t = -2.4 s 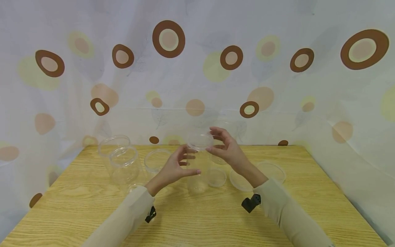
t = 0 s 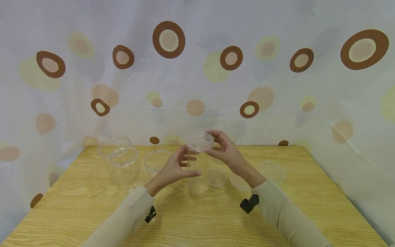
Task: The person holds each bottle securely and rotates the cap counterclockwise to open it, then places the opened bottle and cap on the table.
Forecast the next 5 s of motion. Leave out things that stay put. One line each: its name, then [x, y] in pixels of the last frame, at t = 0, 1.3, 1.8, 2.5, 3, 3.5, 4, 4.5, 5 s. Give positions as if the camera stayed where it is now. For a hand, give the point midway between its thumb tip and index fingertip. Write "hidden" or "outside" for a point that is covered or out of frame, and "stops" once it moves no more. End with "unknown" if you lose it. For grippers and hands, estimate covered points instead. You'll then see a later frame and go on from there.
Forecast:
tall narrow clear jar: [199, 167] [200, 167] [199, 168] [201, 170] [200, 170] [197, 162] [196, 151] [194, 144] [195, 145]
small clear screw lid: [201, 141] [201, 141] [201, 141] [202, 143] [205, 138] [215, 132] [227, 140] [226, 157] [226, 174]
left hand: [203, 157] [204, 156] [203, 157] [204, 160] [204, 161] [201, 154] [198, 143] [197, 138] [199, 140]
right hand: [210, 140] [211, 139] [209, 140] [210, 139] [212, 134] [221, 131] [232, 139] [231, 155] [229, 169]

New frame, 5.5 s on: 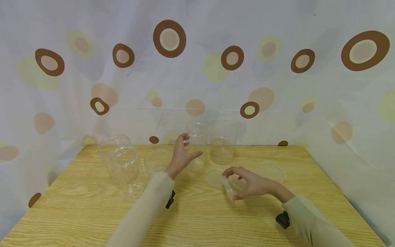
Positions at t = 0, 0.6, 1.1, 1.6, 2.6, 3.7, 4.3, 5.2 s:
small clear screw lid: [229, 188] [233, 195] [233, 199] stops
left hand: [200, 141] [200, 141] [199, 141] [198, 139] [200, 120] [228, 137] [225, 145] [223, 144]
right hand: [230, 183] [231, 191] [231, 196] [231, 195] [238, 147] [242, 124] [239, 128] unknown

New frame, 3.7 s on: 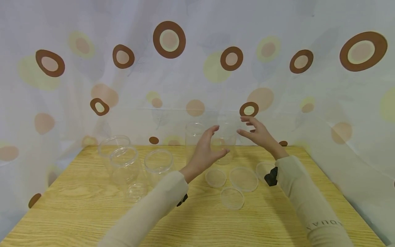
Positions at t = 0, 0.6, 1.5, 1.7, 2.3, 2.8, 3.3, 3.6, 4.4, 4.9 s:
tall wide clear jar: [223, 143] [223, 143] [223, 143] [223, 143] [223, 144] [224, 145] [226, 147] [229, 150] [229, 159] [227, 162]
wide clear screw lid: [225, 126] [225, 126] [225, 126] [225, 126] [225, 127] [225, 128] [229, 129] [232, 132] [233, 139] [231, 142]
left hand: [228, 137] [225, 145] [222, 144] [222, 143] [221, 140] [222, 140] [225, 141] [227, 143] [226, 150] [226, 152]

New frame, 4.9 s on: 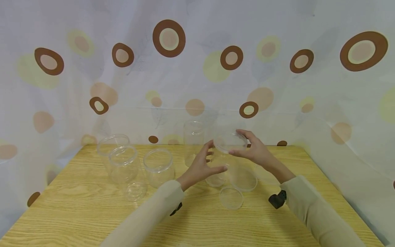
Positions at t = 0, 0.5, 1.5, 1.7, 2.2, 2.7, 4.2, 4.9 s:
tall wide clear jar: [226, 161] [224, 164] [224, 165] [223, 164] [224, 166] [224, 166] [223, 168] [221, 170]
left hand: [225, 151] [225, 154] [223, 156] [223, 155] [225, 157] [225, 158] stops

